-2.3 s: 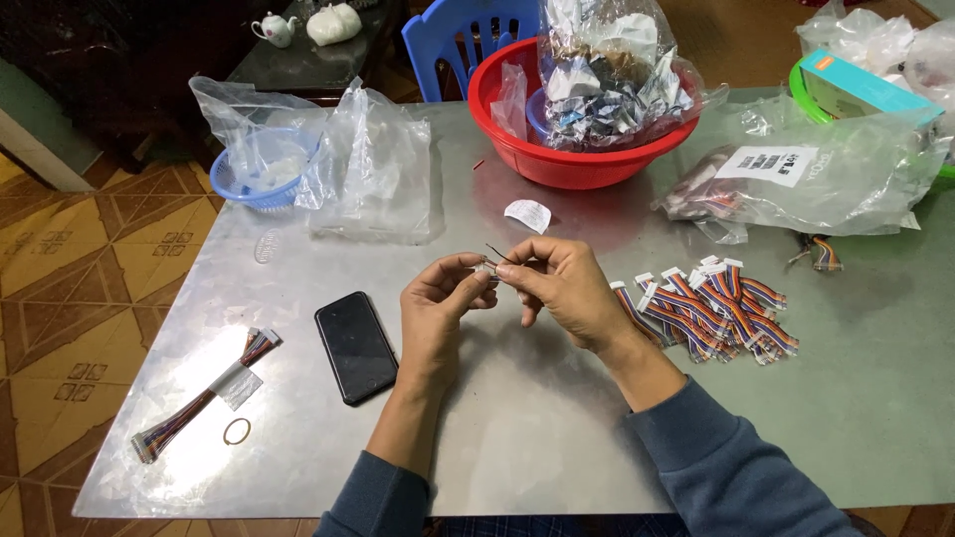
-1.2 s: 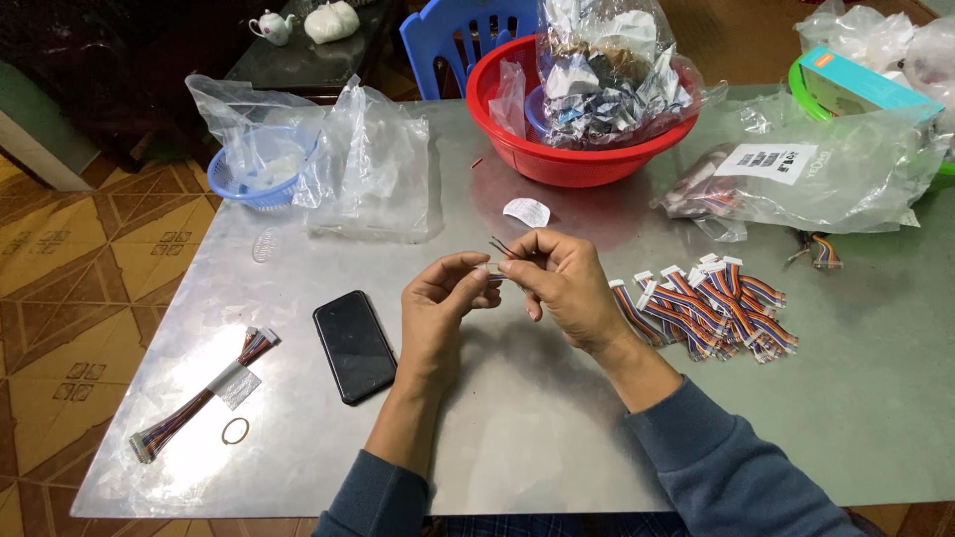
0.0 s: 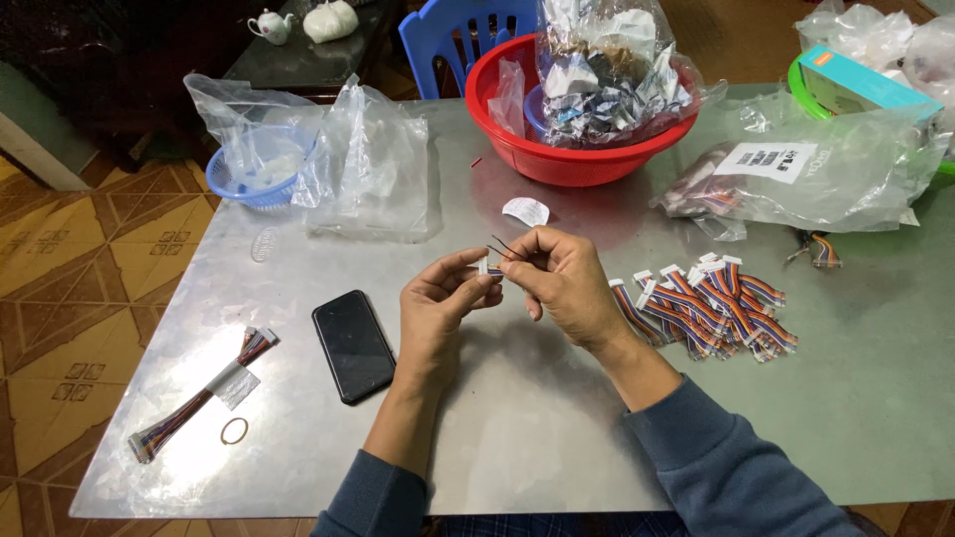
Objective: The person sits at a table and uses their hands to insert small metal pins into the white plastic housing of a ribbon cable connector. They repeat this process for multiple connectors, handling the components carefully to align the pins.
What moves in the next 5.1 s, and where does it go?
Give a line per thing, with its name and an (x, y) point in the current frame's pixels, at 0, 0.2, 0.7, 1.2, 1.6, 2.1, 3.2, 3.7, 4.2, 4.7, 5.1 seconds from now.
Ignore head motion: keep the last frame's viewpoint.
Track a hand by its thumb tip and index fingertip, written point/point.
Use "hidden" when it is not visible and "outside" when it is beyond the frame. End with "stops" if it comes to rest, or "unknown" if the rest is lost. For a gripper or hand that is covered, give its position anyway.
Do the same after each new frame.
left hand: (490, 278)/(482, 251) (489, 278)/(481, 251) (491, 278)/(482, 251) (487, 277)/(479, 250) (486, 277)/(480, 250) (489, 277)/(481, 250) (481, 272)/(476, 254) (484, 271)/(479, 257) (477, 262)/(480, 262) (480, 264)/(483, 265) (492, 281)/(486, 257)
right hand: (497, 268)/(505, 267) (498, 267)/(505, 267) (500, 264)/(503, 267) (496, 266)/(500, 262) (493, 268)/(499, 263) (496, 267)/(498, 265) (508, 236)/(500, 258) (495, 270)/(498, 271) (489, 277)/(494, 273) (495, 269)/(497, 265) (502, 264)/(507, 263)

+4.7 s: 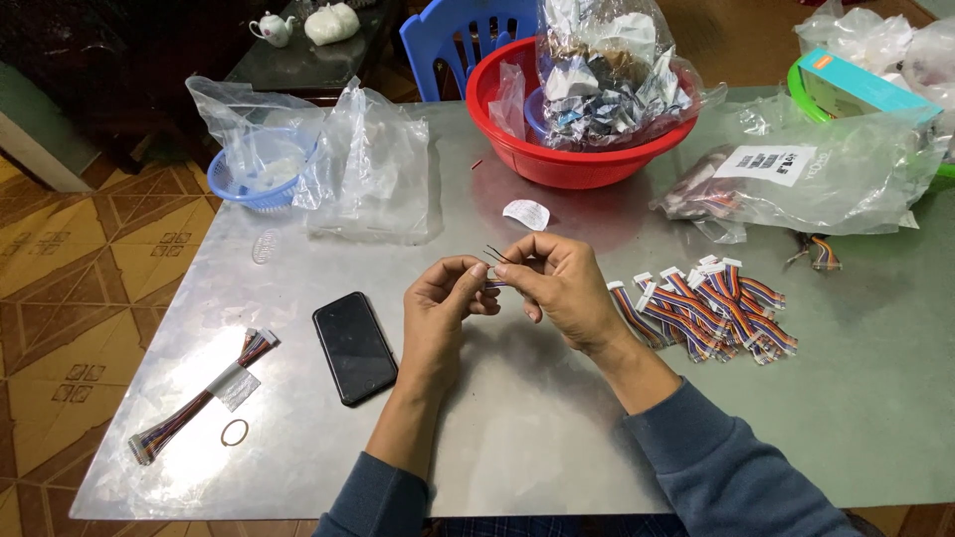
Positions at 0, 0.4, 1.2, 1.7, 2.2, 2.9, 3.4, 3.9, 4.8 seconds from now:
left hand: (481, 266)/(483, 267) (493, 283)/(487, 259) (493, 281)/(486, 255) (493, 281)/(486, 254) (490, 280)/(485, 254) (490, 281)/(483, 253) (488, 278)/(483, 252) (490, 279)/(484, 254) (477, 272)/(475, 258)
right hand: (496, 271)/(498, 267) (503, 266)/(507, 265) (504, 269)/(509, 269) (501, 268)/(506, 269) (501, 269)/(504, 270) (493, 271)/(499, 265) (495, 269)/(499, 267) (498, 270)/(503, 272) (506, 244)/(496, 257)

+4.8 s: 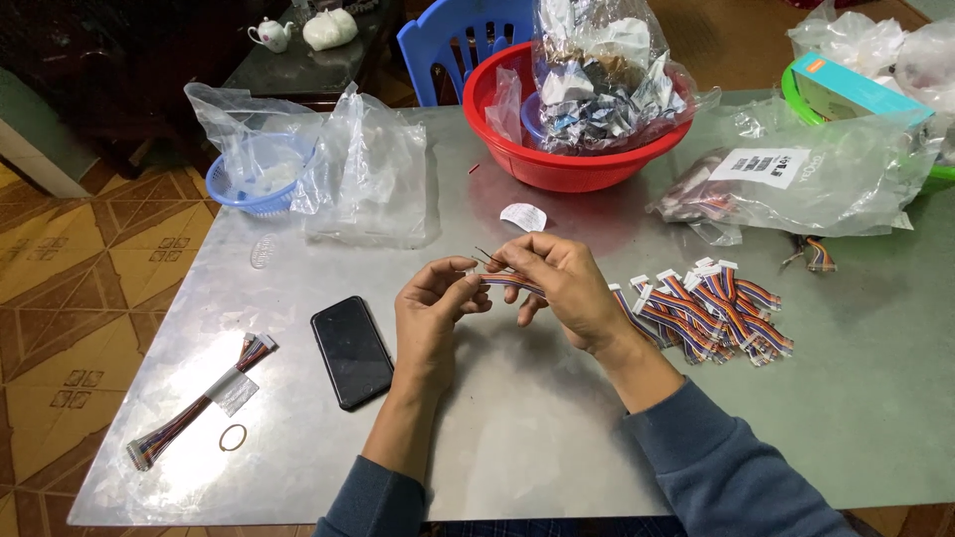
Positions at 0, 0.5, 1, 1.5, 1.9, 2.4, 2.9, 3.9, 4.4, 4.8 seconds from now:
right hand: (503, 248)/(493, 261) (491, 279)/(494, 274) (490, 277)/(495, 274) (500, 267)/(502, 267) (500, 269)/(504, 268) (498, 273)/(502, 270) stops

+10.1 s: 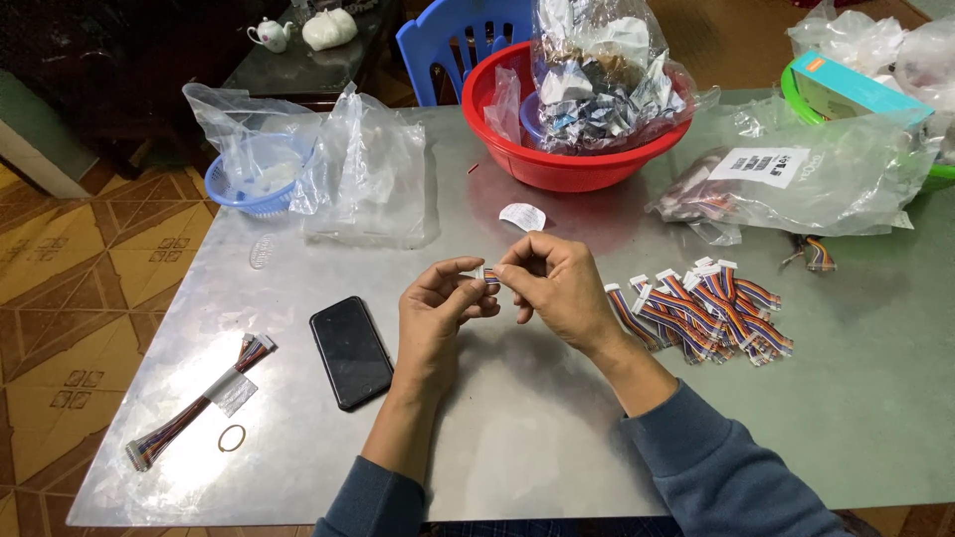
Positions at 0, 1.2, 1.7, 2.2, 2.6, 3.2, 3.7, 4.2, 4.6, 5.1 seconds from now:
multicolored ribbon cable with white connector: (495, 276) (494, 275) (487, 274) (487, 273) (486, 267) (501, 285) (500, 289) (500, 292) (499, 294) (508, 294)
left hand: (482, 282)/(479, 261) (480, 279)/(480, 259) (469, 267)/(482, 273) (472, 268)/(482, 274) (474, 263)/(481, 266) (479, 272)/(466, 253) stops
right hand: (497, 273)/(497, 273) (499, 273)/(495, 276) (495, 277)/(491, 280) (490, 273)/(488, 278) (492, 257)/(499, 260) (336, 501)/(376, 423) (334, 499)/(380, 431) (401, 342)/(409, 337) (485, 286)/(491, 280) (500, 286)/(500, 288)

